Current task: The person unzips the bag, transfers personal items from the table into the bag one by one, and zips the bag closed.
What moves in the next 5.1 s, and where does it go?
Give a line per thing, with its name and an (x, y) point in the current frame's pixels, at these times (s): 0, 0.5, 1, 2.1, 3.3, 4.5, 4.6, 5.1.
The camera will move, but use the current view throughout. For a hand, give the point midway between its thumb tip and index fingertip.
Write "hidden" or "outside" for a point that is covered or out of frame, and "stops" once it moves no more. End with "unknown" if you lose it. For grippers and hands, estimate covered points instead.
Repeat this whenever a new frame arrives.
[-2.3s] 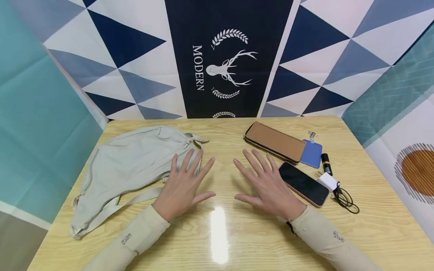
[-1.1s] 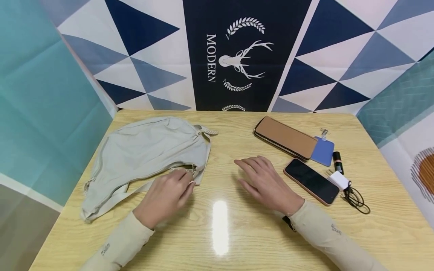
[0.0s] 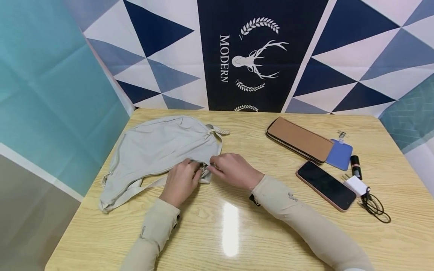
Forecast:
left hand: (207, 170) (208, 173) (205, 170) (204, 169) (196, 166) (197, 169) (198, 169) (194, 177)
right hand: (219, 168) (216, 174) (216, 172) (222, 172) (225, 175) (227, 178) (223, 176) (222, 168)

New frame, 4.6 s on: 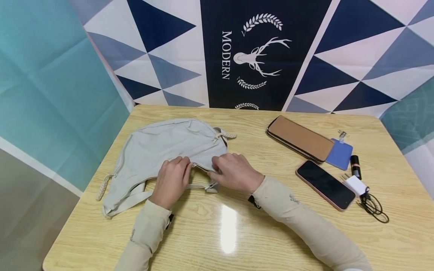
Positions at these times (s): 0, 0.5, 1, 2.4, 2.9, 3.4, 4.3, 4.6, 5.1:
light grey sling bag: (166, 148) (167, 148) (172, 148) (195, 147) (199, 150) (203, 150) (205, 150) (206, 149) (208, 148)
left hand: (198, 167) (194, 174) (186, 173) (166, 177) (162, 180) (156, 183) (167, 186) (192, 178) (199, 169)
right hand: (223, 173) (222, 166) (227, 162) (251, 167) (257, 169) (262, 167) (264, 170) (270, 172) (280, 185)

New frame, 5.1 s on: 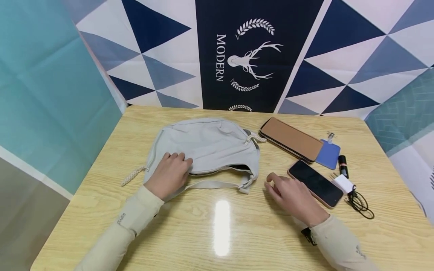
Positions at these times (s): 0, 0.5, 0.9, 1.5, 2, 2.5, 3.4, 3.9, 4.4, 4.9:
light grey sling bag: (203, 149) (205, 149) (208, 151) (209, 153) (209, 153) (211, 158) (211, 158) (209, 159) stops
left hand: (194, 169) (192, 159) (195, 153) (198, 154) (198, 155) (193, 147) stops
right hand: (273, 185) (270, 193) (254, 204) (213, 176) (209, 179) (212, 196) (214, 198) (218, 199) (242, 182) (262, 162)

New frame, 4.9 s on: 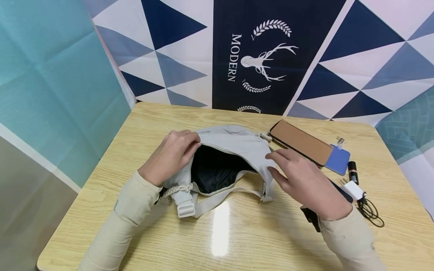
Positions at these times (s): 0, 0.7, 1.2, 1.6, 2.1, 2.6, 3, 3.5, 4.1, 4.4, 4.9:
brown zip wallet: (301, 142) (301, 142) (301, 142) (300, 143) (300, 142) (299, 142) (299, 141) (300, 138) (296, 135) (297, 139) (303, 153)
right hand: (275, 164) (296, 149) (309, 146) (313, 154) (316, 157) (315, 152) (315, 149) (317, 146) (318, 147) (322, 154) (328, 172)

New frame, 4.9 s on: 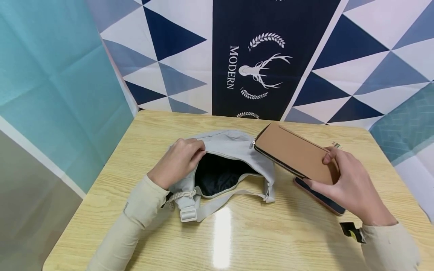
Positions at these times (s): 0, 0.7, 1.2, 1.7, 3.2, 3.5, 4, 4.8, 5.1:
brown zip wallet: (297, 154) (278, 182) (252, 195) (247, 190) (245, 178) (247, 178) (245, 181) (243, 176) (240, 171)
left hand: (212, 154) (211, 154) (212, 155) (213, 157) (219, 163) stops
right hand: (323, 172) (308, 199) (281, 211) (274, 204) (265, 189) (281, 184) (278, 194) (264, 198) (255, 191)

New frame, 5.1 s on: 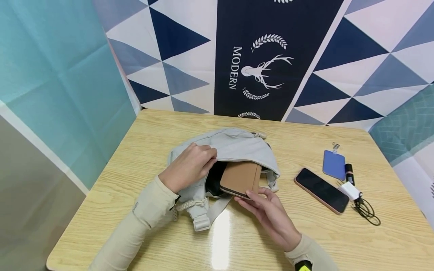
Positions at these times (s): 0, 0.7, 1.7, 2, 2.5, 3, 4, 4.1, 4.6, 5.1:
brown zip wallet: (243, 169) (232, 169) (230, 168) (229, 169) (224, 170) stops
left hand: (222, 161) (222, 161) (218, 158) (217, 158) (213, 157) (212, 157) (212, 160) stops
right hand: (257, 190) (230, 192) (225, 192) (223, 193) (223, 198) (257, 195) (318, 176) (320, 178) (316, 188) (315, 188)

